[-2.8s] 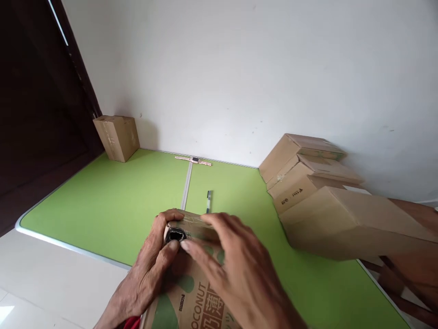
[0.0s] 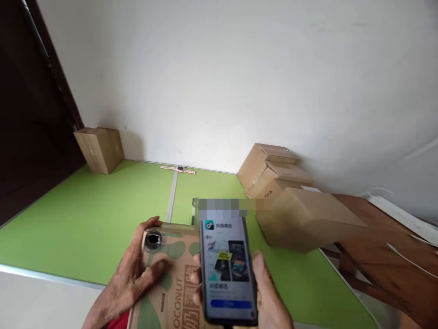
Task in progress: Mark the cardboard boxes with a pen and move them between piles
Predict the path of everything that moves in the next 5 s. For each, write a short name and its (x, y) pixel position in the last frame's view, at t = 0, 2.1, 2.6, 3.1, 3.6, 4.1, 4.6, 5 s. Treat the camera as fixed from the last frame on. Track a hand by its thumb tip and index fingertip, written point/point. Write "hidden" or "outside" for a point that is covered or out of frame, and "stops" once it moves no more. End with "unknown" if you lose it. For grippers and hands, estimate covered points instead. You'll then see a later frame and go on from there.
cardboard box with green coconut print: (171, 283) hidden hidden hidden hidden hidden (326, 257) (326, 257)
narrow cardboard box with white label: (97, 151) (97, 151) (97, 151) (97, 151) (97, 151) (112, 165) (145, 222) (183, 260)
smartphone: (227, 265) (223, 245) stops

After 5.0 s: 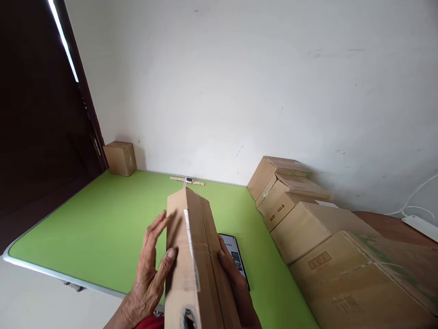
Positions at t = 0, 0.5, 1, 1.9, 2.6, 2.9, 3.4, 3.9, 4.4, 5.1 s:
narrow cardboard box with white label: (195, 265) (184, 255) (191, 223) (176, 252) (198, 281) (192, 280) (198, 265) (205, 273) (189, 273) (177, 280)
pen: (203, 218) (203, 218) (203, 218) (203, 218) (203, 218) (203, 218) (203, 218) (203, 218) (203, 218) (250, 250)
left hand: (170, 247)/(168, 217) (175, 242)/(194, 241) (191, 263)/(163, 207) (140, 235)/(150, 209) (194, 293)/(172, 223) (176, 252)/(169, 222) (188, 235)/(187, 226) (191, 235)/(189, 229) (180, 246)/(177, 223) (186, 270)/(181, 221)
right hand: (217, 246)/(211, 228) (208, 246)/(204, 228) (228, 256)/(199, 231) (218, 271)/(196, 256) (197, 261)/(208, 223) (186, 254)/(196, 225) (189, 252)/(196, 226) (195, 249)/(196, 230) (203, 227)/(198, 228) (225, 233)/(223, 236)

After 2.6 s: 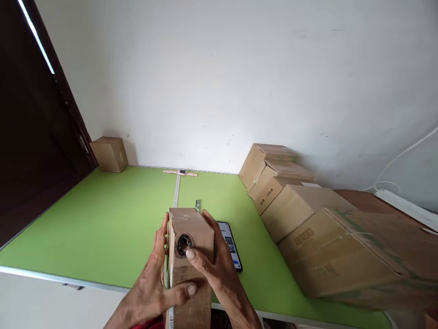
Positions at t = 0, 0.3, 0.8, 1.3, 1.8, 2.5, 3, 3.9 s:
narrow cardboard box with white label: (190, 270) (178, 269) (181, 261) (182, 268) (174, 271) (178, 282) (181, 284) (177, 271)
pen: (198, 206) (198, 206) (198, 206) (198, 206) (198, 206) (239, 235) (226, 262) (208, 201)
left hand: (189, 281)/(165, 216) (169, 244)/(162, 215) (181, 226)/(181, 218) (184, 226)/(183, 221) (174, 238)/(171, 216) (181, 259)/(174, 214) (188, 265)/(181, 216) (178, 249)/(170, 214)
right hand: (190, 250)/(201, 213) (179, 245)/(189, 216) (183, 243)/(189, 217) (188, 239)/(189, 221) (197, 218)/(192, 219) (217, 221)/(216, 224) (199, 248)/(194, 246) (200, 197)/(203, 200)

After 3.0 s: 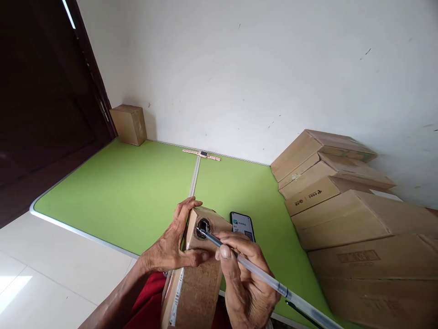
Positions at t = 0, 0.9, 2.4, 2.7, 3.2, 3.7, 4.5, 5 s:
narrow cardboard box with white label: (195, 272) (185, 255) (191, 262) (190, 262) (189, 263) (188, 264) (194, 256) (205, 221)
pen: (267, 279) (231, 191) (217, 198) stops
smartphone: (243, 230) (243, 230) (265, 268) (259, 267) (248, 266) (239, 265) (237, 248) (235, 241)
left hand: (205, 256)/(202, 203) (197, 239)/(189, 198) (204, 244)/(197, 200) unknown
right hand: (224, 246)/(219, 244) (224, 184)/(225, 187) (307, 272)/(252, 248) unknown

